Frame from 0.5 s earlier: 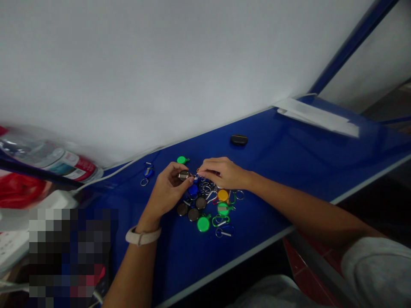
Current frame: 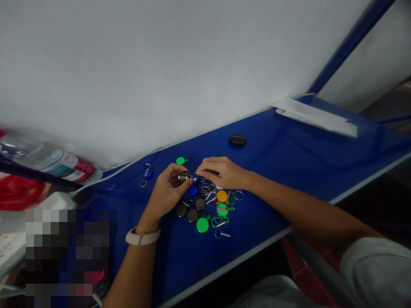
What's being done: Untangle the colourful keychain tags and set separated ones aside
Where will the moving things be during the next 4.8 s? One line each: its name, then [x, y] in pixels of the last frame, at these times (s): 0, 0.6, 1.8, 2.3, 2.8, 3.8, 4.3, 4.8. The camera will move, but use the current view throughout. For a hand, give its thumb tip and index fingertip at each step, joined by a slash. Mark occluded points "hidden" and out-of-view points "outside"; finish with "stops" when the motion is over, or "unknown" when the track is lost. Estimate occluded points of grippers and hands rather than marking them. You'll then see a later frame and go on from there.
left hand: [196, 180]/[188, 174] [196, 180]/[188, 173] [194, 178]/[185, 172] [195, 179]/[187, 173] [193, 178]/[185, 172] [199, 185]/[200, 181] [197, 182]/[195, 179] [197, 181]/[195, 181]

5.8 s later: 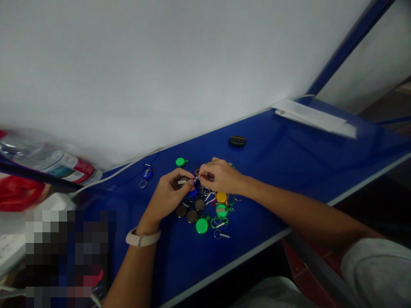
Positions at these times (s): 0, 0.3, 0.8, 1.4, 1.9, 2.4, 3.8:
right hand: [200, 178]/[203, 180] [197, 178]/[202, 182] [196, 176]/[200, 180] stops

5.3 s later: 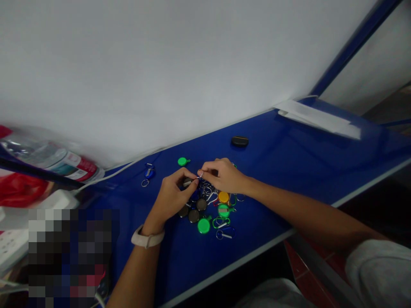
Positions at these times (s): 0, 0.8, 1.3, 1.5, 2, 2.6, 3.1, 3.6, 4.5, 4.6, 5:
black retractable badge reel: [187, 182] [176, 179] [175, 179] [175, 180] [175, 180] [180, 175] [181, 174] [187, 177] [186, 177] [186, 177] [190, 179]
small metal key ring: [199, 177] hidden hidden hidden [188, 175] [189, 168] [190, 165] [198, 172] stops
left hand: [199, 181]/[197, 182] [188, 175]/[186, 178] [186, 174]/[185, 177] [186, 174]/[185, 177] [187, 173]/[185, 176] [190, 174]/[187, 169] [191, 175]/[189, 166] [197, 181]/[196, 170] [195, 180]/[195, 174] [194, 180]/[194, 173] [197, 181]/[196, 177]
right hand: [199, 173]/[206, 180] [208, 160]/[207, 157] [209, 158]/[207, 158] [209, 158]/[208, 158] [209, 158]/[208, 158] [208, 160]/[206, 160] [207, 162]/[206, 162] [201, 178]/[196, 170] [201, 180]/[200, 179] [201, 180]/[200, 180] [201, 179]/[203, 180]

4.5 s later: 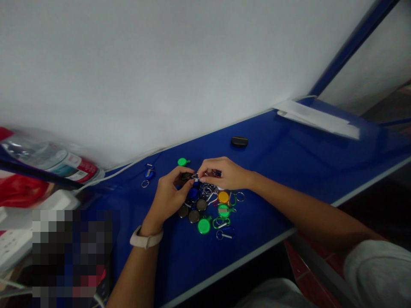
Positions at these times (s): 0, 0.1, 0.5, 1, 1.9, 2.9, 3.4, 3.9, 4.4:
small metal key ring: [196, 176] [196, 176] [198, 175] [198, 178] [198, 173] [199, 175] [199, 174] [199, 173] [210, 149]
left hand: [195, 180]/[195, 174] [194, 180]/[194, 174] [197, 181]/[196, 178] [196, 180]/[196, 175] [196, 179]/[196, 169] [197, 180]/[198, 172] [197, 181]/[200, 173] [194, 179]/[194, 168] [191, 175]/[188, 167]
right hand: [201, 180]/[200, 180] [201, 181]/[199, 180] [201, 180]/[203, 180] [200, 183]/[202, 183] [201, 175]/[197, 172] [202, 174]/[200, 176] [201, 177]/[199, 178] [202, 174]/[201, 176] [214, 148]/[213, 149]

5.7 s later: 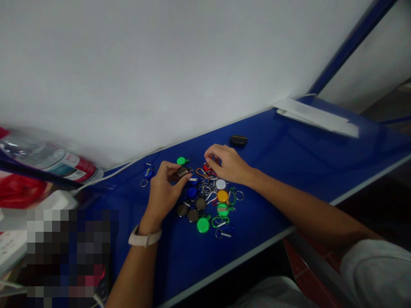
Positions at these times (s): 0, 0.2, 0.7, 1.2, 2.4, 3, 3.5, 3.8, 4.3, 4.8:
black retractable badge reel: [182, 173] [182, 171] [183, 169] [182, 169] [185, 171] [189, 172] [192, 175] [193, 176] [191, 175] [190, 173]
black carabiner with key ring: hidden hidden hidden [212, 179] [208, 177] [203, 172] stops
left hand: [191, 175]/[181, 169] [190, 174]/[183, 167] [189, 173]/[183, 162] [189, 173]/[182, 165] [191, 175]/[183, 164] [192, 176]/[187, 170] [193, 176]/[190, 172] [192, 175]/[191, 174] [186, 174]/[187, 173] [197, 178]/[198, 171]
right hand: [208, 159]/[207, 161] [208, 159]/[206, 160] [206, 167]/[206, 169] [210, 183]/[211, 185] [211, 179]/[213, 181] [204, 170]/[205, 170] [204, 170]/[204, 172] [204, 170]/[202, 169] [205, 171]/[203, 173] [203, 175]/[202, 177]

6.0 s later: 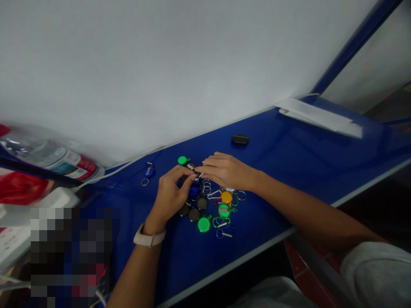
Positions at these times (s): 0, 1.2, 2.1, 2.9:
left hand: [195, 175]/[196, 178] [196, 173]/[195, 182] [199, 178]/[196, 181] [187, 173]/[189, 165]
right hand: [202, 176]/[195, 171] [200, 172]/[202, 173] [201, 174]/[201, 176] [202, 172]/[205, 173]

